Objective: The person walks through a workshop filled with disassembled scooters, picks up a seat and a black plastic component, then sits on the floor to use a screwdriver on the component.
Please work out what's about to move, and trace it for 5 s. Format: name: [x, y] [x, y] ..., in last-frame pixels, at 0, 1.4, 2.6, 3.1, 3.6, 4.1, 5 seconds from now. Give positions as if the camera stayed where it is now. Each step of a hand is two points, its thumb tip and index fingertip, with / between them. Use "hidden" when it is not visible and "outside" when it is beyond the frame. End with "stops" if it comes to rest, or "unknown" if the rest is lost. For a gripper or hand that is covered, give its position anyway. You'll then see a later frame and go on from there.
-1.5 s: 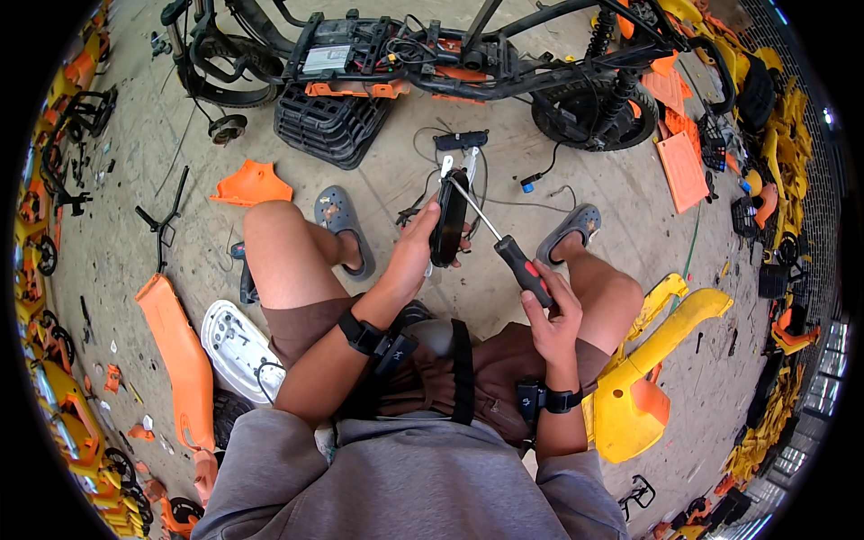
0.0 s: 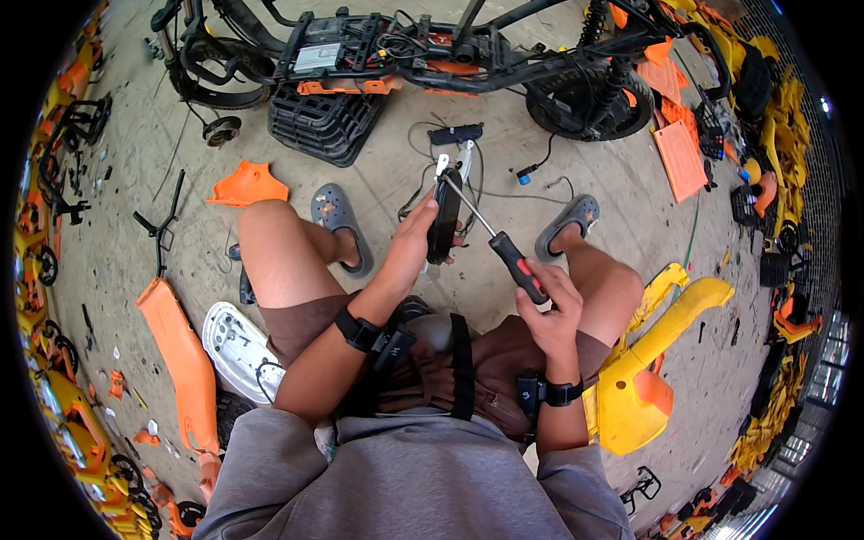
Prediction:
black and red screwdriver: [501, 243] [503, 243] [525, 241] [527, 239] [532, 242] [523, 238] [521, 237]
left hand: [429, 202]/[447, 195] [429, 203]/[440, 188] [440, 221]/[440, 193] stops
right hand: [521, 291]/[530, 260] [530, 288]/[540, 260] [578, 256]/[572, 247] [581, 255]/[573, 248] [585, 258]/[579, 246] [566, 256]/[573, 240] [564, 256]/[570, 241]

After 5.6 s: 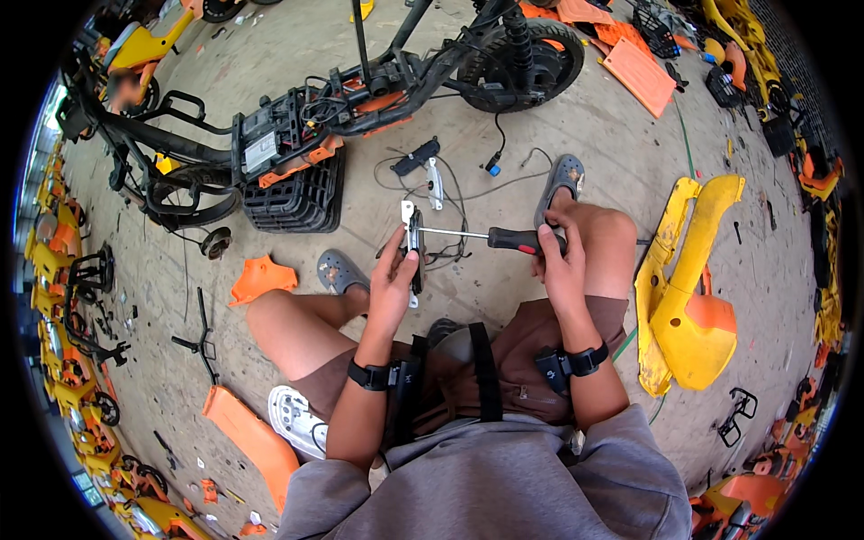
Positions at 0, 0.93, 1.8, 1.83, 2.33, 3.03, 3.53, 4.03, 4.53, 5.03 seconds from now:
black and red screwdriver: [493, 238] [493, 235] [494, 238] [495, 238] [499, 238] [498, 226] [477, 248] [479, 269] [464, 240] [471, 240]
black oval plastic component with white tabs: [414, 251] [415, 251] [418, 239] [419, 239] [424, 237] [396, 222] [361, 240] [358, 247] [362, 243] [358, 238]
left hand: [412, 254]/[403, 229] [414, 254]/[405, 228] [422, 255]/[409, 227] [423, 255]/[409, 228] [426, 252]/[418, 225] [393, 243]/[387, 225] [340, 241]/[355, 225] [344, 241]/[352, 228] [348, 240]/[355, 227] [357, 242]/[360, 220]
right hand: [544, 230]/[544, 217] [542, 232]/[544, 219] [545, 233]/[544, 220] [544, 234]/[544, 221] [546, 234]/[544, 237] [542, 227]/[536, 238] [481, 246]/[488, 233] [488, 271]/[493, 261] [492, 232]/[490, 226] [526, 228]/[516, 243]

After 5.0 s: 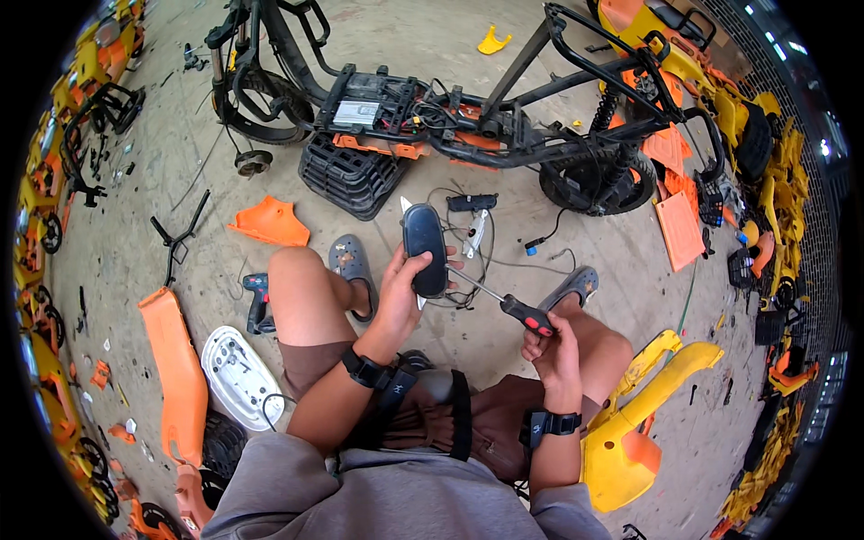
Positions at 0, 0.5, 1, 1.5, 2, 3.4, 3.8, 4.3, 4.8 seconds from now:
black oval plastic component with white tabs: [424, 250] [420, 252] [413, 253] [407, 254] [408, 253] [432, 262] [435, 262] [440, 262] [443, 252]
left hand: [424, 253]/[433, 236] [439, 266]/[432, 242] [443, 271]/[433, 247] [434, 262]/[427, 240] [438, 264]/[430, 252] [423, 249]/[444, 257] [435, 257]/[442, 257] [435, 259]/[441, 263] [440, 262]/[441, 267]
right hand: [554, 315]/[541, 323] [553, 316]/[533, 317] [553, 315]/[533, 312] [558, 317]/[534, 311] [555, 321]/[542, 312] [561, 320]/[550, 309] [557, 321]/[556, 304] [548, 318]/[560, 298] [550, 316]/[560, 296]

